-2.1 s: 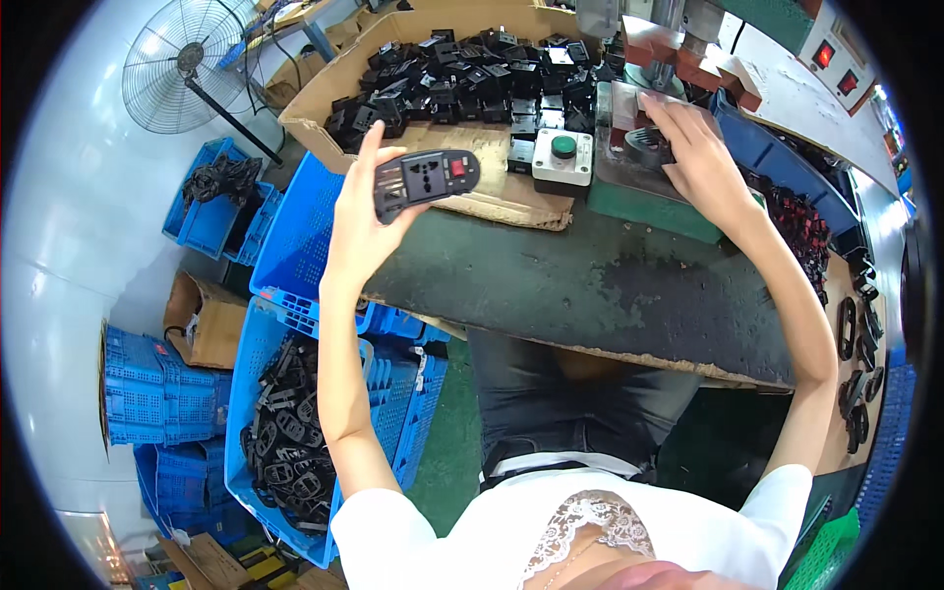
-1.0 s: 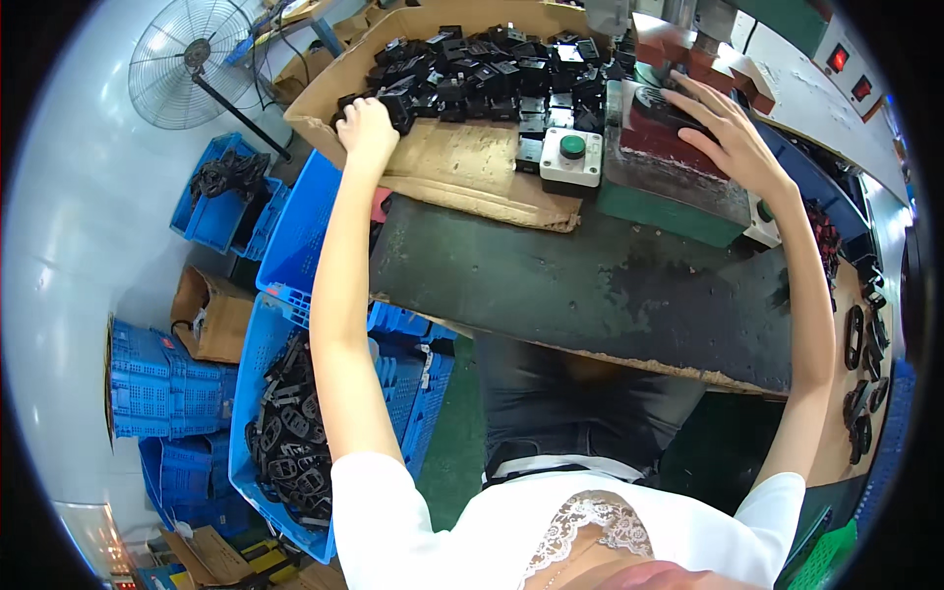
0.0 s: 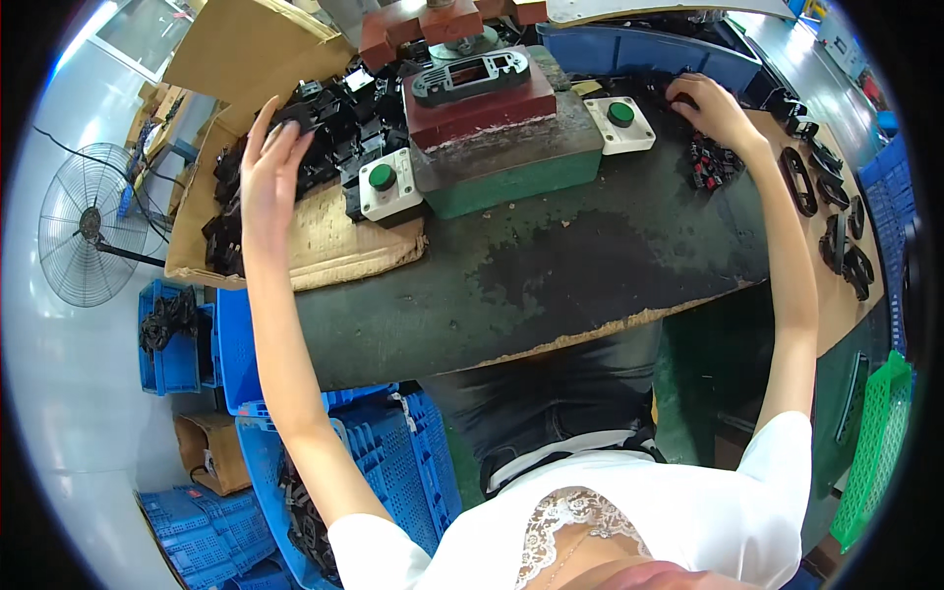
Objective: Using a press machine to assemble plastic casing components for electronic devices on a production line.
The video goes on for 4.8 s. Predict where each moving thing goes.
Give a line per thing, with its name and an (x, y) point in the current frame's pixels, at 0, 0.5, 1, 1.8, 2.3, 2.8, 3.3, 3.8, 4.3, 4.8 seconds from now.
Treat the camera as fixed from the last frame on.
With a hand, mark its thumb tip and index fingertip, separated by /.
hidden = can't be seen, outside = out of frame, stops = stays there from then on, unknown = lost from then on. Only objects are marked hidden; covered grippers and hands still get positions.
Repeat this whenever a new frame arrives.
black oval plastic casing: (470, 77) (470, 77) (470, 77) (470, 77) (470, 77) (470, 77) (470, 77) (476, 65) (407, 142) (281, 302)
black oval plastic casing: (798, 180) (798, 180) (798, 180) (798, 180) (798, 180) (798, 180) (792, 170) (788, 162) (776, 117) (563, 86)
black square socket insert: (292, 121) (384, 80) (458, 61) (468, 69) (468, 69) (468, 69) (468, 69) (468, 65) (395, 146) (273, 309)
small red rocker switch: hidden hidden (538, 40) (501, 58) (504, 62) (504, 62) (504, 62) (504, 53) (439, 118) (291, 282)
left hand: (287, 131)/(282, 103) (400, 87)/(387, 48) (475, 77)/(464, 52) (399, 169)/(397, 153) (388, 186)/(385, 181) (383, 200)/(382, 196) (416, 154)/(384, 136) (490, 96)/(457, 45) (427, 170)/(390, 112) (299, 320)/(252, 286)
right hand: (679, 106)/(675, 95) (661, 112)/(655, 95) (546, 53)/(535, 34) (511, 60)/(505, 53) (617, 88)/(613, 76) (625, 121)/(624, 104) (740, 125)/(735, 114) (788, 159)/(798, 169) (781, 114)/(773, 110) (594, 56)/(563, 64)

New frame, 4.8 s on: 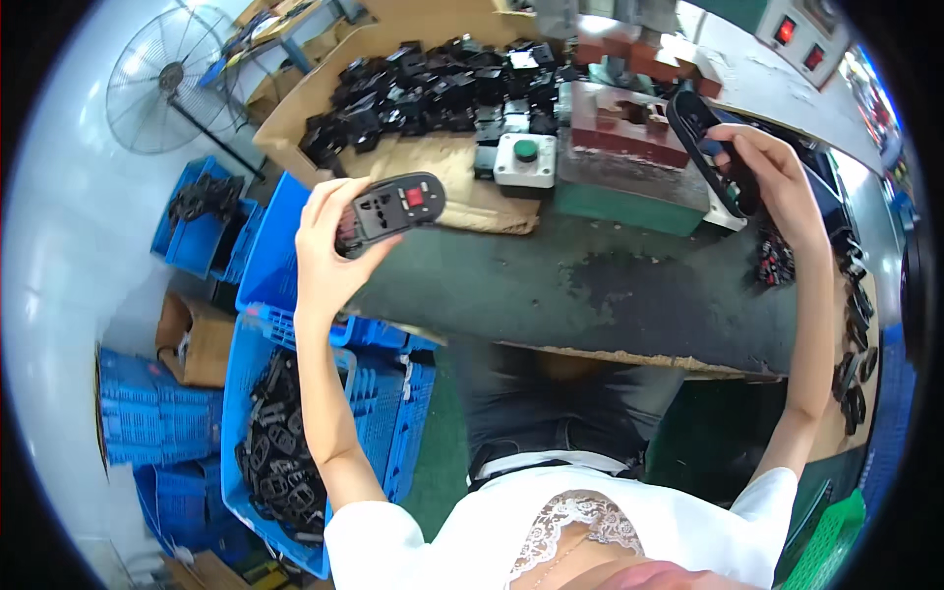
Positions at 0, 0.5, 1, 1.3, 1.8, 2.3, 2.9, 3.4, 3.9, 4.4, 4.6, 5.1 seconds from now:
black oval plastic casing: (389, 211) (310, 247) (312, 246) hidden hidden hidden hidden hidden hidden hidden hidden hidden
black oval plastic casing: (712, 153) (648, 148) (616, 106) (640, 105) (627, 107) stops
black square socket insert: (381, 212) (302, 251) (306, 248) hidden hidden hidden hidden hidden hidden hidden hidden hidden
black square socket insert: hidden hidden hidden hidden (371, 108) (416, 70) (521, 69) (598, 77) (627, 84) (636, 92) stops
small red rocker switch: (415, 196) (324, 236) hidden hidden hidden hidden hidden hidden hidden hidden hidden hidden
left hand: (390, 237)/(367, 182) (314, 269)/(287, 230) (308, 262)/(290, 237) (324, 184)/(317, 178) (388, 120)/(361, 109) (400, 56)/(412, 49) (500, 68)/(510, 60) (592, 101)/(593, 59) (625, 101)/(612, 66) (625, 106)/(632, 77) (626, 116)/(629, 90) (623, 114)/(626, 87)
right hand: (737, 142)/(711, 136) (686, 162)/(675, 141) (641, 120)/(623, 99) (633, 115)/(624, 93) (636, 126)/(618, 103) (684, 135)/(671, 99) (815, 221)/(813, 212) (759, 194)/(763, 185) (760, 203)/(761, 193) (769, 173)/(765, 160) (767, 179)/(767, 160) (762, 172)/(760, 153)

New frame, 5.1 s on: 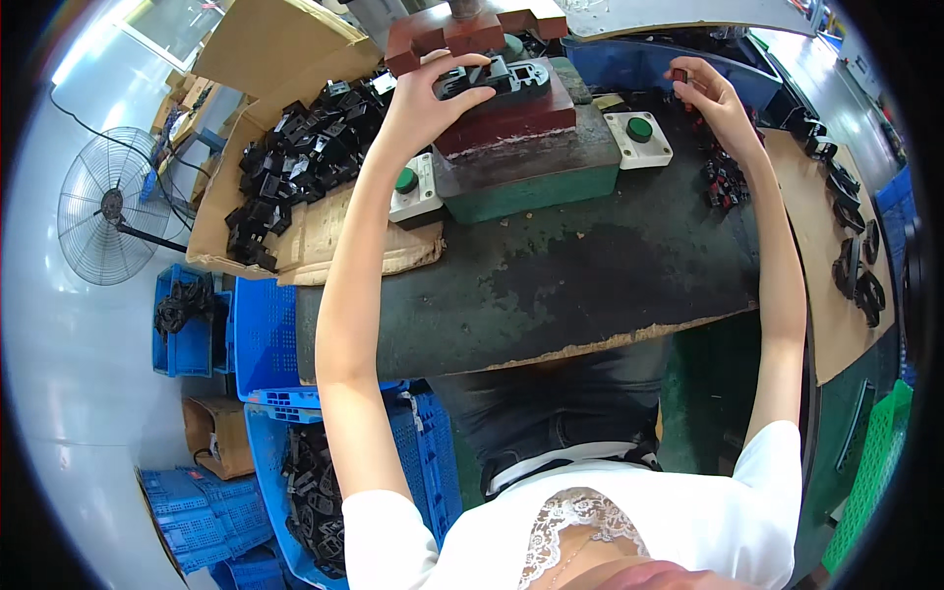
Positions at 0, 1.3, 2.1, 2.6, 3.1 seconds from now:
small red rocker switch: (679, 75) (519, 66) (525, 73) stops
left hand: (490, 95)/(485, 65) (403, 180)/(405, 171) (421, 192)/(414, 189) (423, 193)/(407, 200) (427, 126)/(412, 117)
right hand: (677, 86)/(668, 67) (535, 67)/(528, 57) (650, 135)/(651, 126) (646, 135)/(648, 127) (799, 190)/(807, 163)

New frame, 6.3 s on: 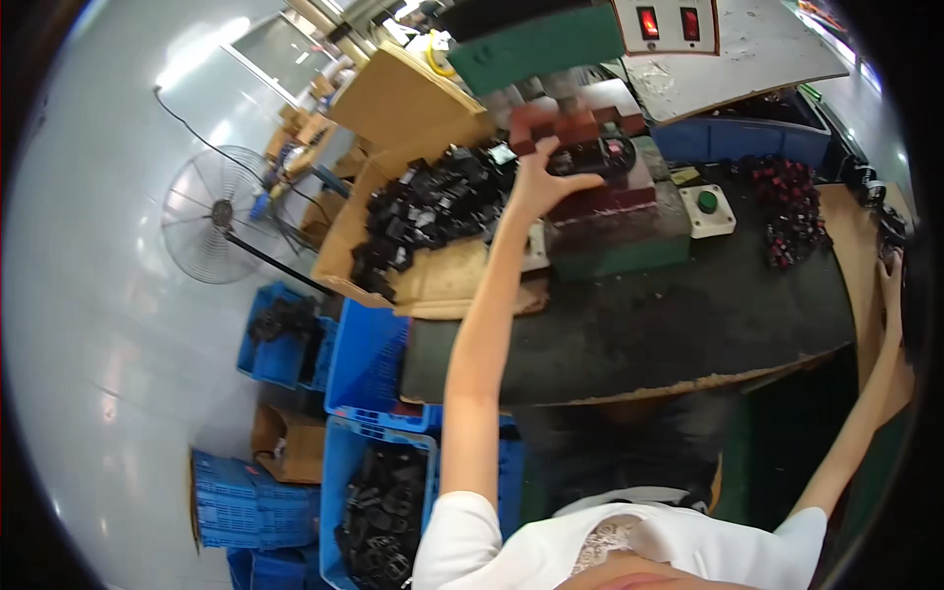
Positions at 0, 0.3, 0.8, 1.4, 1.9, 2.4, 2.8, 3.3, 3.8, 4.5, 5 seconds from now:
black oval plastic casing: (590, 158) (594, 189) (483, 303) (482, 329) (446, 356) hidden hidden hidden hidden hidden hidden
black oval plastic casing: hidden (897, 235) hidden (585, 155) (593, 163) stops
black square socket insert: (584, 158) (591, 190) (476, 306) (482, 328) (444, 355) hidden hidden hidden hidden hidden hidden
black square socket insert: hidden hidden hidden hidden hidden hidden hidden (418, 213) (443, 180) (546, 157) (581, 153)
small red rocker switch: (615, 149) (619, 180) (486, 278) (499, 309) (454, 335) hidden hidden hidden hidden hidden hidden
left hand: (598, 185)/(573, 152) (598, 212)/(577, 168) (505, 323)/(459, 300) (495, 343)/(458, 314) (462, 367)/(421, 345) (375, 351)/(348, 352) (436, 242)/(414, 215) (429, 211)/(412, 207) (431, 183)/(433, 170) (564, 168)/(547, 135) (587, 168)/(581, 141)

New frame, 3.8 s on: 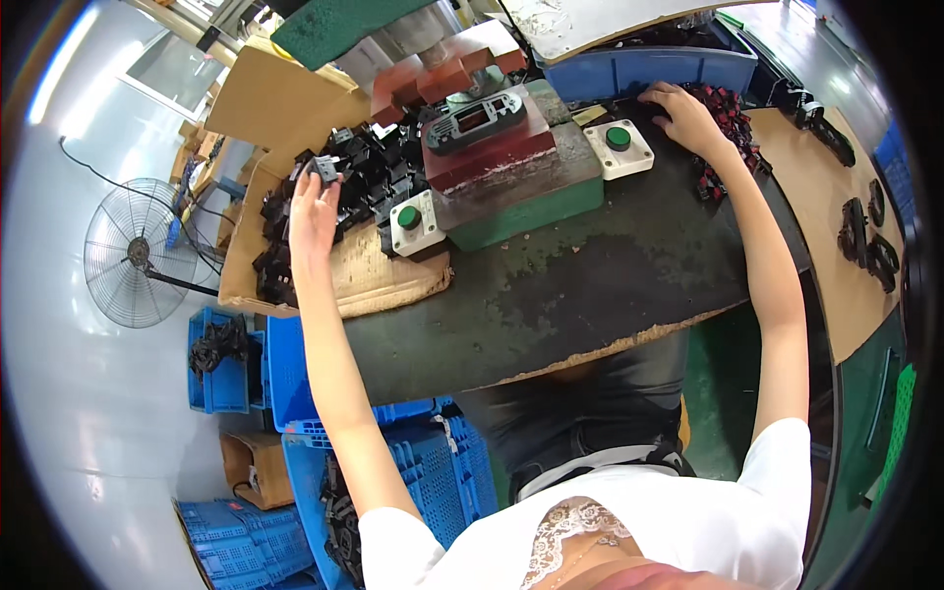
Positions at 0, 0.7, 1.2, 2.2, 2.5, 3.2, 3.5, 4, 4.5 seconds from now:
black square socket insert: (325, 170) (422, 121) (463, 110) (479, 109) stops
small red rocker switch: hidden hidden hidden (653, 90) (582, 82) (504, 98) stops
left hand: (312, 176)/(314, 161) (445, 129)/(423, 97) (473, 124)/(463, 96) (460, 127)/(467, 110) (432, 157)/(431, 129) (427, 209)/(416, 206) (426, 215)/(412, 219) (434, 220)/(414, 237) (436, 219)/(413, 239)
right hand: (660, 117)/(645, 98) (663, 120)/(652, 106) (656, 102)/(653, 84) (650, 97)/(646, 77) (596, 87)/(579, 70) (513, 99)/(496, 90) (582, 89)/(575, 78) (626, 131)/(610, 116) (619, 142)/(611, 125)

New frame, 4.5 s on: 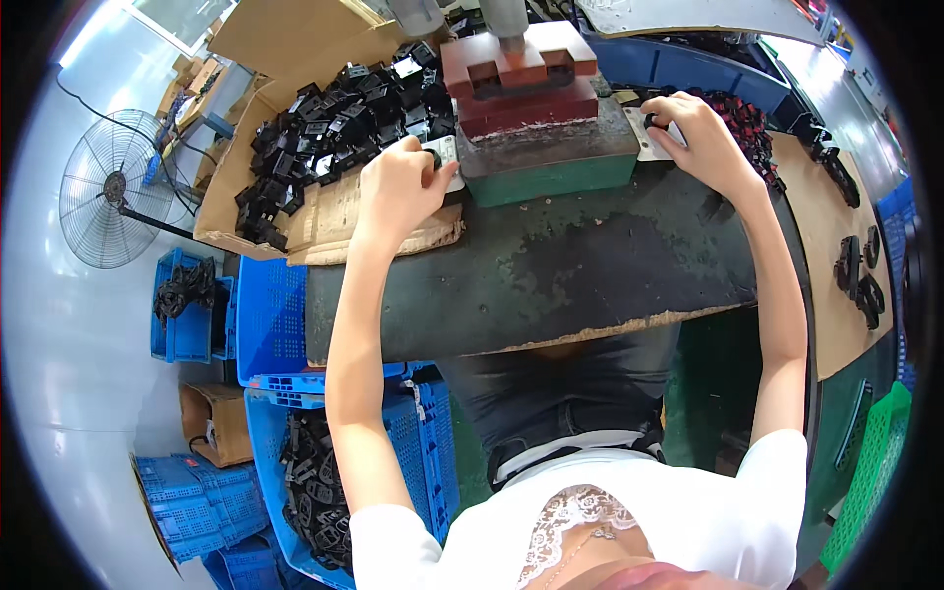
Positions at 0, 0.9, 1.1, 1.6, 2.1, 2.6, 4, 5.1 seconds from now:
black oval plastic casing: (522, 73) (526, 72) (526, 72) (483, 110) (337, 178) (276, 314) hidden hidden
black oval plastic casing: (848, 265) (841, 246) (833, 225) (806, 181) (812, 181) (791, 128) (522, 73) (522, 73)
black square socket insert: (519, 66) (522, 67) (520, 71) (479, 106) (332, 182) hidden hidden hidden
black square socket insert: hidden hidden hidden hidden hidden hidden (308, 119) (394, 86)
small red rocker switch: (550, 61) (550, 63) (556, 66) (525, 88) (371, 160) hidden hidden hidden
left hand: (454, 168)/(424, 186) (532, 95)/(502, 53) (529, 105)/(507, 48) (499, 149)/(463, 87) (347, 199)/(312, 148) (248, 303)/(213, 286) (304, 131)/(302, 108) (406, 99)/(404, 73)
right hand: (654, 128)/(649, 110) (840, 273)/(851, 236) (832, 245)/(840, 211) (807, 186)/(806, 165) (814, 189)/(815, 163) (796, 139)/(788, 110) (710, 93)/(702, 78) (708, 136)/(695, 120)

